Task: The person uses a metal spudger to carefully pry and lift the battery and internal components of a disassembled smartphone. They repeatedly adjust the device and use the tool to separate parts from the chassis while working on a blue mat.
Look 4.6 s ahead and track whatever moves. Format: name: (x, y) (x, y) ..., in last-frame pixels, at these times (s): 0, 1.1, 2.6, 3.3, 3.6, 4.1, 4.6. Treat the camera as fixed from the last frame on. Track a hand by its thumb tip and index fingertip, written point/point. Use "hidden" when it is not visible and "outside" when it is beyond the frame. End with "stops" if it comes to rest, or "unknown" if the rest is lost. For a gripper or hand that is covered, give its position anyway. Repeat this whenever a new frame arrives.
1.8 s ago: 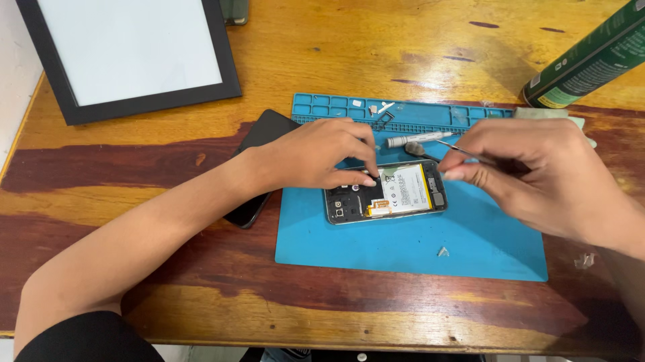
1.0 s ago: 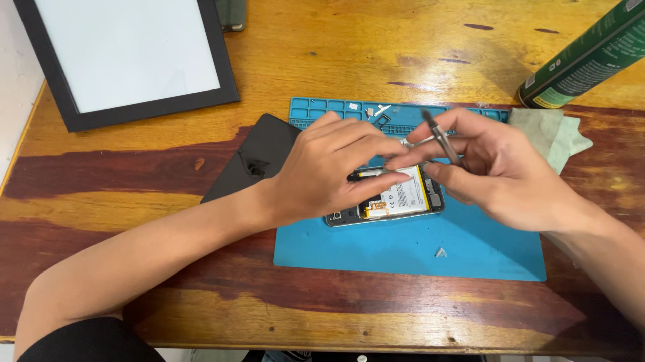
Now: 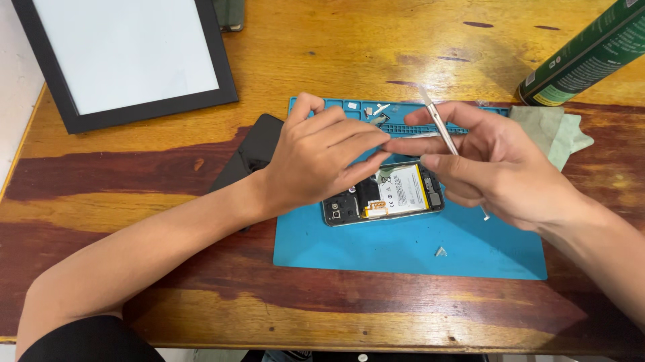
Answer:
metal spudger: (450, 145) (438, 137) (440, 116) (433, 118) (434, 116) (428, 123) (432, 115)
left hand: (387, 157)/(380, 138) (389, 143)/(388, 137) (381, 203)/(388, 169) (381, 196)/(383, 162) stops
right hand: (433, 161)/(411, 124) (413, 153)/(400, 136) (433, 126)/(423, 129) (426, 127)/(419, 131) (426, 125)/(419, 131) (424, 128)/(415, 135) (428, 120)/(418, 128)

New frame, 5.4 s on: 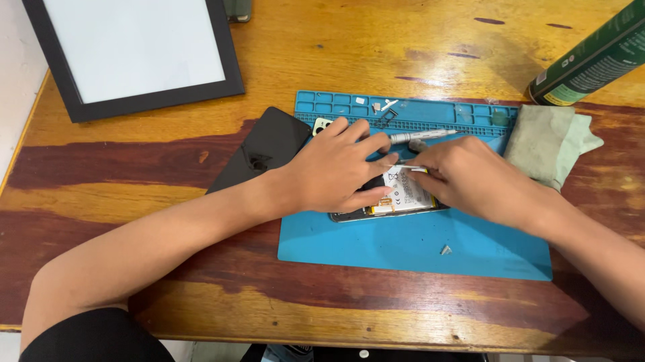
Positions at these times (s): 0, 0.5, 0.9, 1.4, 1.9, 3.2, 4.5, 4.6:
metal spudger: (415, 168) (402, 170) (411, 166) (431, 166) (414, 185) (460, 147) (473, 131) (481, 124)
disassembled smartphone with exposed battery: (390, 190) (390, 190) (388, 199) stops
left hand: (388, 194)/(391, 157) (387, 197)/(389, 159) (387, 203)/(393, 168) (388, 201)/(396, 169) (387, 191)/(396, 172) (393, 144)/(386, 139) (385, 126)/(389, 121) (374, 110)/(379, 115)
right hand: (415, 181)/(409, 167) (411, 181)/(416, 173) (419, 187)/(413, 181) (429, 192)/(420, 193) (415, 197)/(412, 184) (425, 171)/(395, 137) (437, 159)/(405, 125) (443, 144)/(413, 126)

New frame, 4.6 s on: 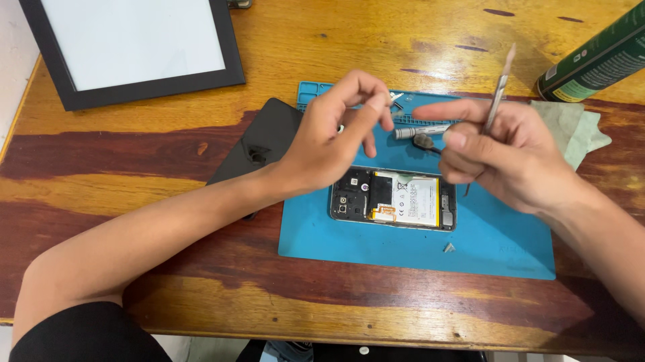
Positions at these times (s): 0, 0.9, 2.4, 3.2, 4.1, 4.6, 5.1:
metal spudger: (491, 119) (491, 143) (460, 135) (449, 136) (445, 134) (441, 137) (440, 130)
left hand: (380, 103)/(384, 109) (399, 142)/(415, 136) (383, 240)/(394, 170) (381, 231)/(392, 176) (379, 232)/(392, 178) stops
right hand: (450, 139)/(419, 120) (431, 152)/(431, 145) (443, 149)/(436, 163) (437, 151)/(428, 163) (432, 143)/(430, 160) (431, 138)/(427, 161) (425, 135)/(425, 156)

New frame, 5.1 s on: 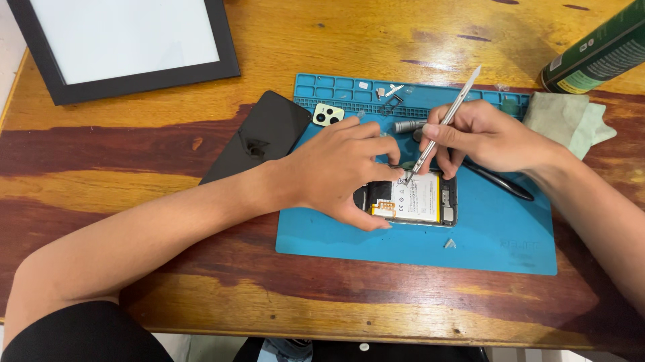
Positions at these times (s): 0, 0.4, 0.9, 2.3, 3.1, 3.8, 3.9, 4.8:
metal spudger: (443, 124) (442, 125) (441, 124) (420, 185) (398, 198) (459, 127) (457, 123) (449, 128)
right hand: (427, 129)/(427, 151) (426, 133)/(424, 153) (426, 129)/(423, 152) (424, 195)/(409, 177) (431, 201)/(425, 189) (448, 138)/(435, 145) (447, 133)/(435, 141) (443, 124)/(438, 154)

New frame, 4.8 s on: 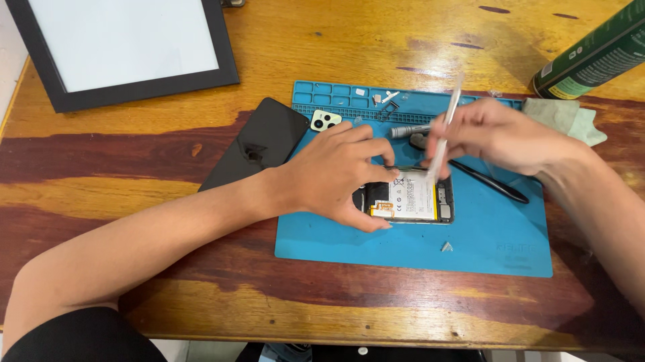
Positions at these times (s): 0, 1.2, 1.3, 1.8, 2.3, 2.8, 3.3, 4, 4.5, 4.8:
metal spudger: (444, 133) (396, 207) (393, 206) (409, 203) (414, 194) (403, 195) (401, 196) (404, 185) (419, 181) (398, 203)
left hand: (381, 230)/(388, 178) (387, 226)/(389, 177) (388, 226)/(388, 178) (388, 223)/(388, 174) (387, 318)/(387, 287) outside (369, 217)/(359, 175) (364, 222)/(356, 188) (364, 224)/(350, 188) (364, 223)/(350, 186)
right hand: (438, 129)/(434, 158) (431, 208)/(422, 194) (433, 209)/(421, 193) (430, 216)/(422, 200) (418, 208)/(415, 193) (411, 207)/(406, 190) (416, 201)/(411, 188) (411, 198)/(405, 184) (414, 194)/(406, 175) (417, 205)/(405, 190)

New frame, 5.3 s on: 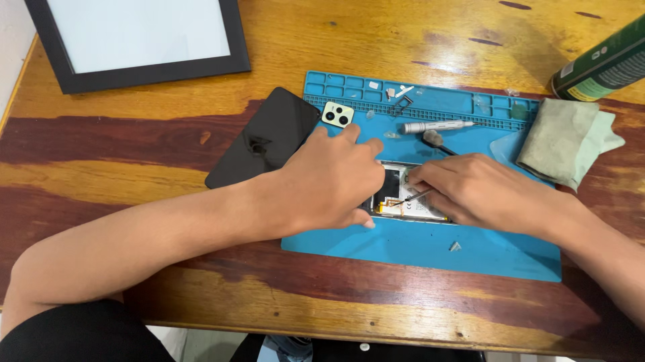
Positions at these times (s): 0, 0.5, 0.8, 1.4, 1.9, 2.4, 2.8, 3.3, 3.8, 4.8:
metal spudger: (415, 196) (415, 199) (434, 193) (412, 197) (437, 175) (442, 165) (470, 143) (442, 150) (452, 136) (475, 127)
left hand: (365, 229)/(353, 184) (361, 225)/(362, 175) (358, 225)/(363, 174) (357, 223)/(372, 168) (358, 224)/(370, 168) (420, 195)/(422, 165) (416, 158)/(426, 129) (392, 140)/(405, 118) (376, 139)/(376, 139) (381, 229)/(388, 179)
right hand: (425, 203)/(414, 181) (444, 195)/(406, 187) (438, 197)/(419, 184) (427, 196)/(411, 188) (440, 199)/(443, 170) (441, 186)/(414, 179) (457, 171)/(427, 144) (440, 177)/(414, 144) (445, 160)/(418, 143) (460, 139)/(445, 147)

